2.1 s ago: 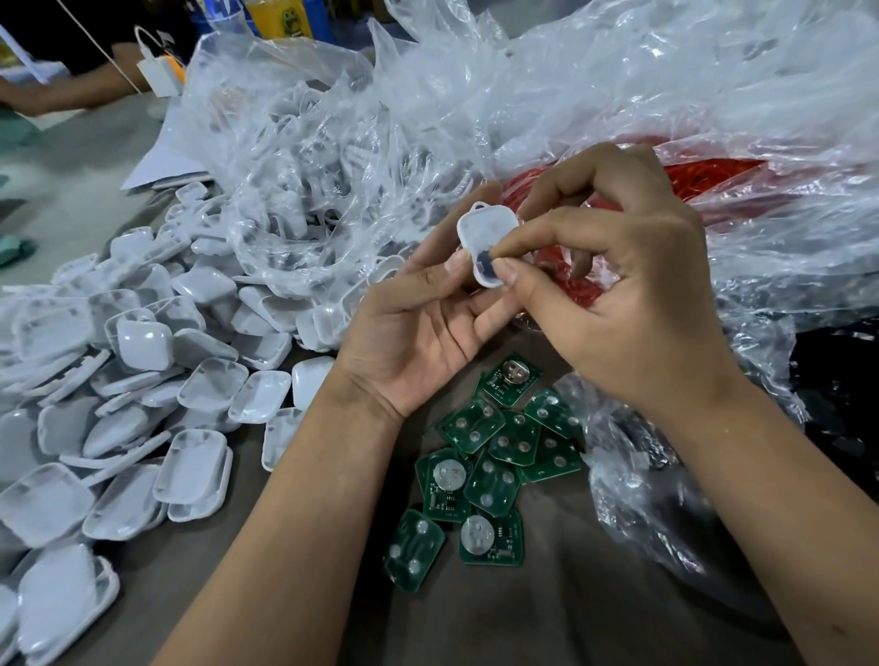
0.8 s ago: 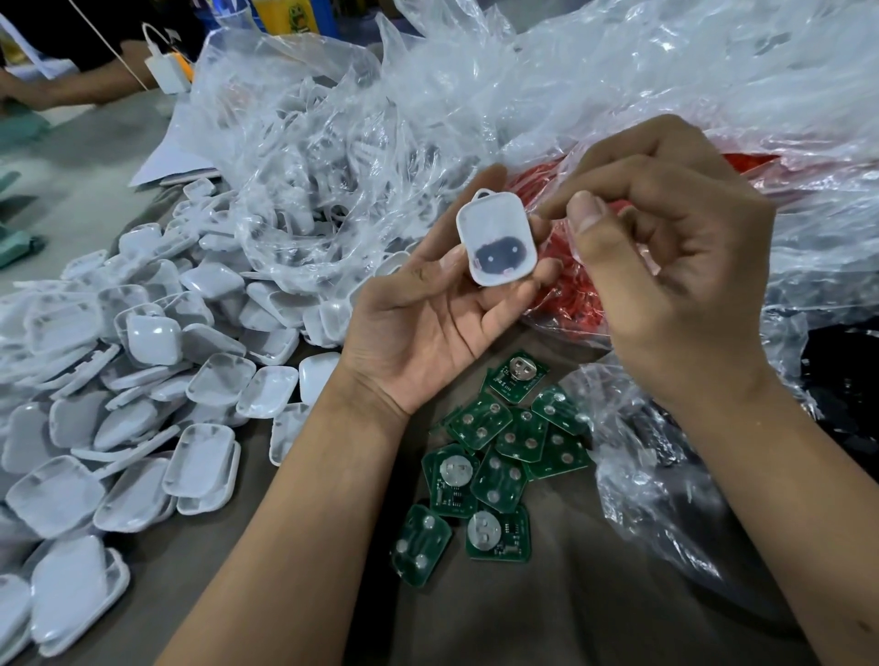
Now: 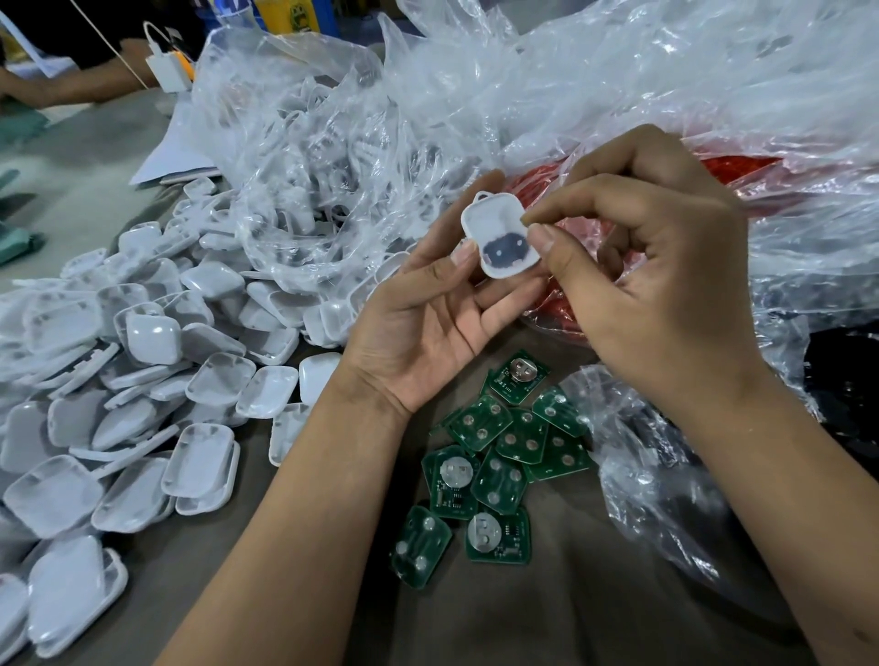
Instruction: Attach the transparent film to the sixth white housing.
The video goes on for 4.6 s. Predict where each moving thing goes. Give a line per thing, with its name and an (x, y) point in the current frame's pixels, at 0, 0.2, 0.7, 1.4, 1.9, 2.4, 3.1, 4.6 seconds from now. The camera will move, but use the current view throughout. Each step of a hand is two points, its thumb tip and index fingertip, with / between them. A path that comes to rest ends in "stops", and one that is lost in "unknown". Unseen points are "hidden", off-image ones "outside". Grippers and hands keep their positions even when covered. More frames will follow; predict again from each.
white plastic housing with loop: (500, 235) (502, 239) (518, 257) (521, 261) (521, 262) (517, 256) (518, 266) (517, 256)
small transparent film: (505, 250) (506, 256) (521, 273) (525, 278) (525, 279) (518, 272) (518, 282) (520, 273)
left hand: (492, 262)/(506, 190) (491, 255)/(512, 205) (516, 269)/(538, 222) (517, 269)/(540, 230) (517, 270)/(539, 222) (510, 269)/(537, 217) (507, 273)/(540, 234) (506, 283)/(533, 211)
right hand: (541, 228)/(540, 223) (530, 241)/(533, 230) (533, 259)/(537, 251) (537, 254)/(540, 252) (535, 258)/(541, 256) (543, 269)/(544, 257) (531, 291)/(534, 291) (560, 201)/(575, 201)

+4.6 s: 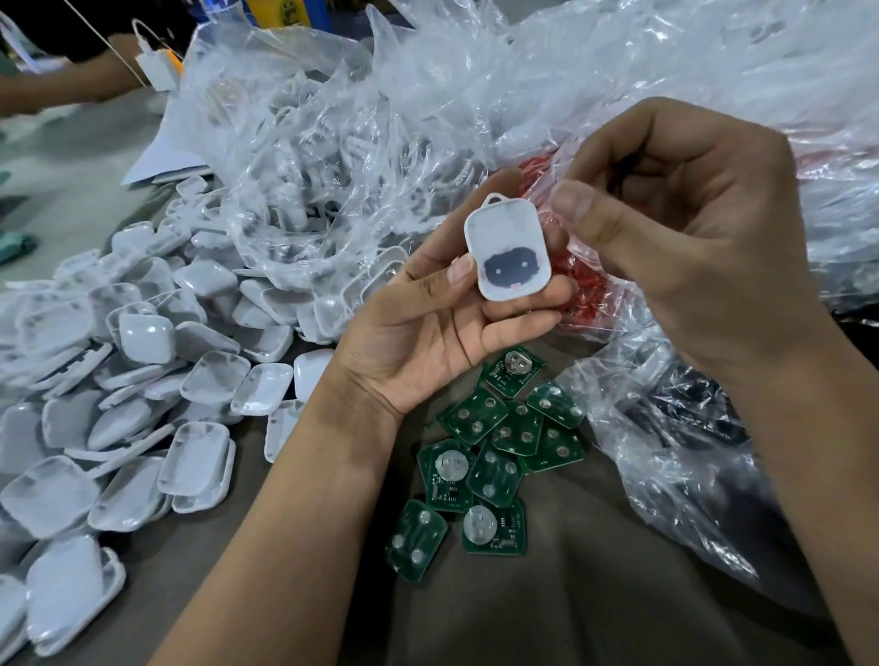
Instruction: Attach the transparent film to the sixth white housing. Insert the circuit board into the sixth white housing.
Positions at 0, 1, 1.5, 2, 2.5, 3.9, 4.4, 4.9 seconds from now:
white plastic housing with loop: (507, 249) (509, 247) (507, 245) (492, 227) (489, 227) (488, 282) (438, 276) (441, 244)
small transparent film: (511, 266) (505, 271) (503, 266) (494, 238) (491, 235) (503, 286) (452, 276) (457, 249)
green circuit board: (512, 371) (512, 371) (512, 371) (512, 371) (512, 371) (569, 243) (528, 315) (486, 398)
green circuit board: (474, 416) (474, 416) (474, 416) (474, 416) (474, 416) (474, 416) (474, 416) (498, 362)
left hand: (497, 276)/(523, 203) (504, 278)/(516, 201) (506, 272)/(520, 210) (483, 245)/(516, 214) (481, 242)/(515, 212) (495, 321)/(482, 263) (444, 312)/(429, 264) (439, 266)/(439, 222)
right hand: (549, 192)/(564, 192) (503, 254)/(523, 194) (503, 248)/(529, 200) (554, 200)/(506, 200) (546, 200)/(504, 204) (571, 233)/(534, 221) (502, 310)/(503, 296) (472, 413)/(481, 388)

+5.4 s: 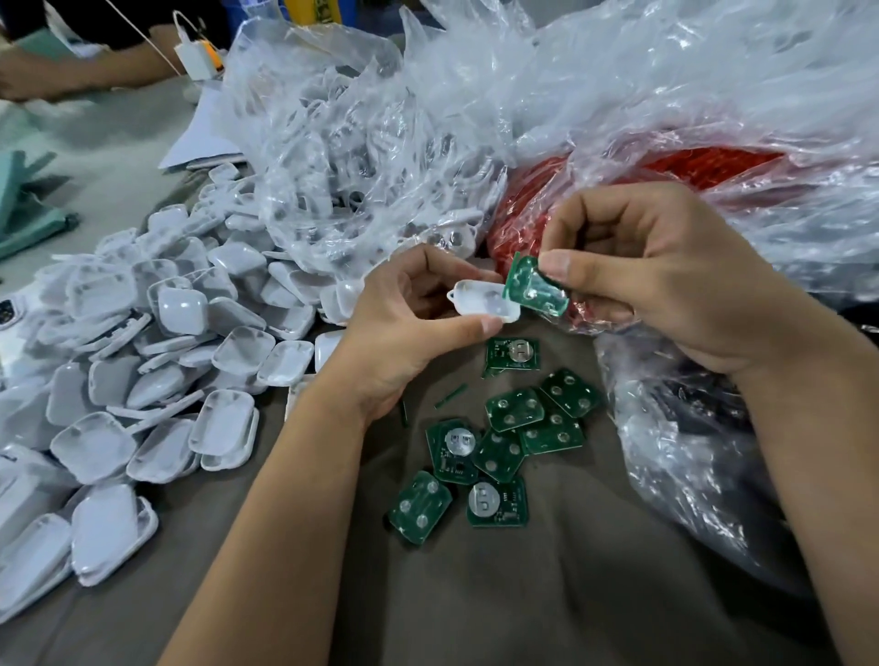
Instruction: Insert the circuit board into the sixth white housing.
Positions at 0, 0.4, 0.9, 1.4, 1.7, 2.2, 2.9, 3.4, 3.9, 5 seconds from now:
white plastic housing with loop: (485, 301) (465, 264) (479, 263) (491, 269) (496, 270) (506, 282) (500, 265) (506, 263) stops
small transparent film: (500, 306) (478, 263) (491, 262) (504, 270) (510, 272) (518, 283) hidden hidden hidden hidden
green circuit board: (537, 287) (528, 310) (519, 333) stops
green circuit board: (516, 409) (516, 409) (517, 264) (564, 193) (599, 172) (571, 198) (528, 242) (525, 247) (521, 253) (514, 260)
left hand: (498, 326)/(474, 286) (474, 289)/(463, 257) (489, 293)/(468, 240) (503, 302)/(472, 245) (502, 306)/(477, 243) (509, 313)/(483, 253) (529, 281)/(469, 235) stops
right hand: (550, 273)/(550, 276) (497, 388)/(502, 363) (525, 280)/(529, 267) (583, 190)/(578, 187) (612, 163)/(603, 178) (572, 201)/(567, 166) (539, 232)/(549, 230) (539, 224)/(545, 227) (536, 228)/(543, 229) (521, 238)/(530, 234)

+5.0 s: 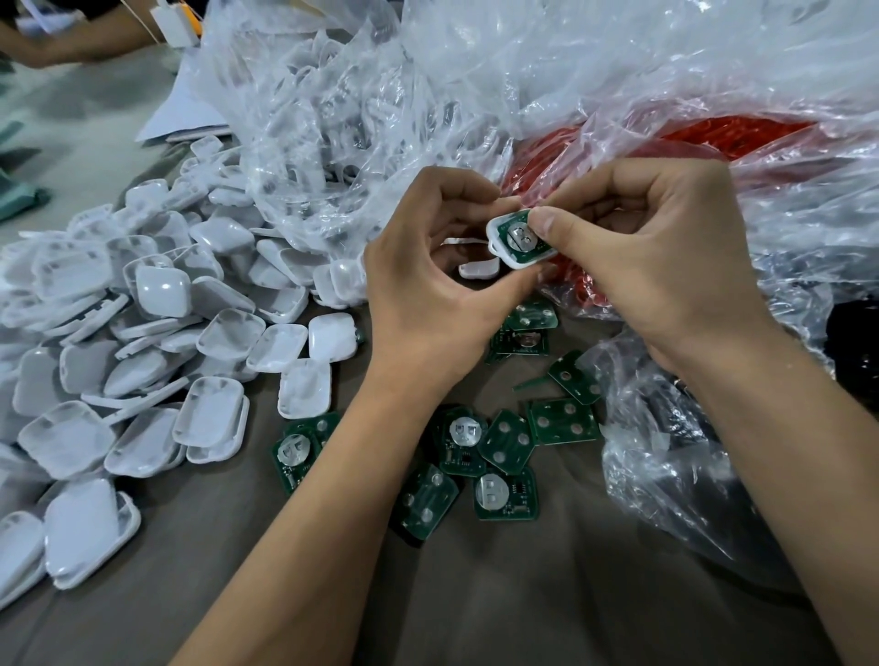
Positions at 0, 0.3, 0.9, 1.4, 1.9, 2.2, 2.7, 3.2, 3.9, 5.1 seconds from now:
left hand: (542, 260)/(479, 206) (546, 258)/(482, 206) (551, 264)/(486, 210) (551, 255)/(501, 203) (513, 241)/(511, 224) (514, 241)/(513, 223) (505, 244)/(520, 212) (498, 246)/(519, 205) (510, 251)/(502, 216) (504, 216)/(539, 215)
right hand: (534, 213)/(544, 208) (534, 213)/(543, 211) (530, 218)/(558, 213) (545, 213)/(565, 230) (539, 210)/(559, 230) (537, 212)/(557, 230) (532, 216)/(562, 243) (548, 207)/(547, 240) (529, 234)/(554, 233) (534, 224)/(540, 196)

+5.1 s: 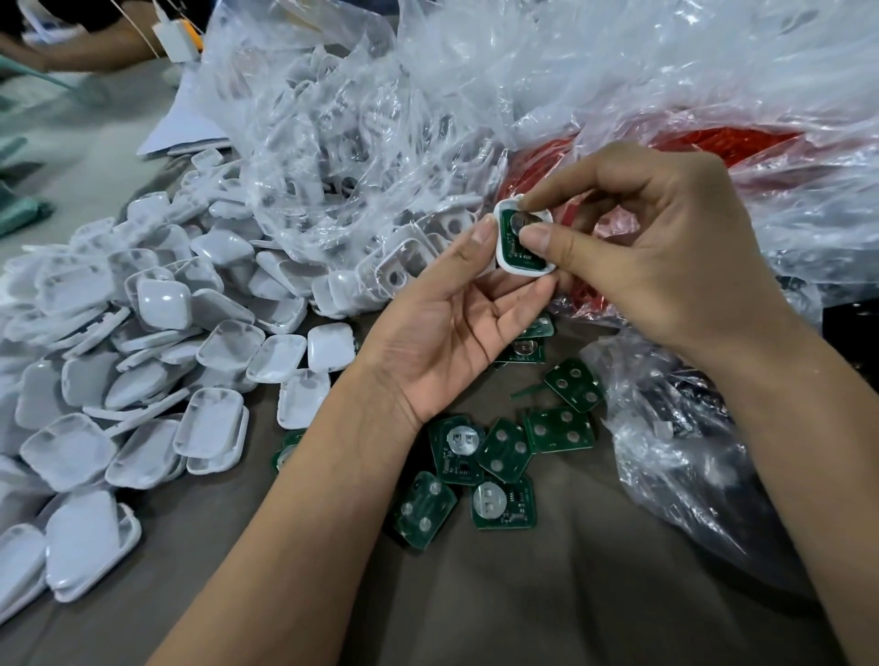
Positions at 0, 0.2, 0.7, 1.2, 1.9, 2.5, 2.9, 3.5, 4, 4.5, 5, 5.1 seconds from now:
white plastic housing with loop: (523, 238) (525, 239) (528, 241) (530, 242) (529, 245) (536, 257) (534, 251) (522, 236) (514, 228) (517, 230) (489, 225) (490, 227)
green circuit board: (523, 239) (525, 241) (530, 243) (531, 246) (530, 248) (536, 259) (534, 255) (523, 238) (515, 231) (517, 233) (490, 221) (491, 223)
left hand: (498, 228)/(533, 225) (500, 229)/(527, 224) (503, 230)/(534, 221) (504, 235)/(536, 224) (506, 240)/(539, 228) (513, 246)/(551, 238) (510, 246)/(551, 238) (491, 233)/(534, 223) (496, 236)/(523, 222) (506, 235)/(528, 217) (478, 223)/(527, 223) (481, 223)/(523, 226)
right hand: (528, 235)/(533, 207) (528, 235)/(536, 206) (526, 233)/(536, 218) (529, 234)/(539, 220) (526, 238)/(536, 224) (532, 249)/(542, 227) (531, 240)/(540, 224) (554, 193)/(543, 203) (538, 213)/(519, 236) (537, 210)/(520, 242) (566, 177)/(520, 195) (556, 187)/(509, 199)

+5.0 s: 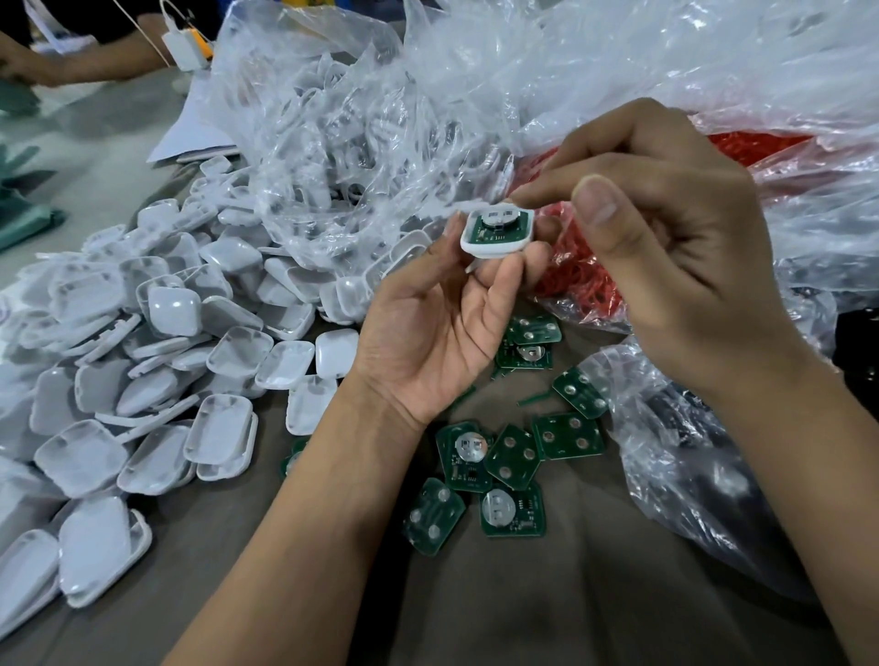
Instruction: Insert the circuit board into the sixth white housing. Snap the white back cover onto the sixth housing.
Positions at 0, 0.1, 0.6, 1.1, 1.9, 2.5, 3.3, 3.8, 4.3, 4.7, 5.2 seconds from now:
white plastic housing with loop: (497, 232) (498, 234) (505, 236) (366, 170) (412, 183) (433, 193) (500, 221) (500, 216) (526, 239) (534, 236) (531, 247)
green circuit board: (499, 228) (499, 229) (506, 236) (367, 168) (412, 182) (435, 193) (503, 221) (503, 215) (524, 240) hidden hidden
white plastic back cover: hidden hidden hidden (475, 273) (524, 229) (560, 210) (583, 158) (582, 166) (549, 209) (537, 228) (532, 241)
left hand: (487, 230)/(535, 230) (490, 230)/(532, 232) (502, 232)/(534, 228) (351, 174)/(397, 161) (379, 189)/(424, 163) (419, 198)/(446, 168) (495, 243)/(501, 188) (502, 256)/(488, 195) (542, 282)/(512, 224) (547, 283)/(514, 231) (549, 289)/(522, 234)
right hand: (575, 184)/(528, 202) (566, 194)/(517, 206) (558, 196)/(518, 215) (524, 238)/(512, 220) (553, 214)/(543, 227) (573, 212)/(537, 188) (597, 191)/(572, 142) (604, 198)/(578, 144) (568, 203)/(569, 187) (553, 214)/(555, 202) (541, 233)/(561, 210)

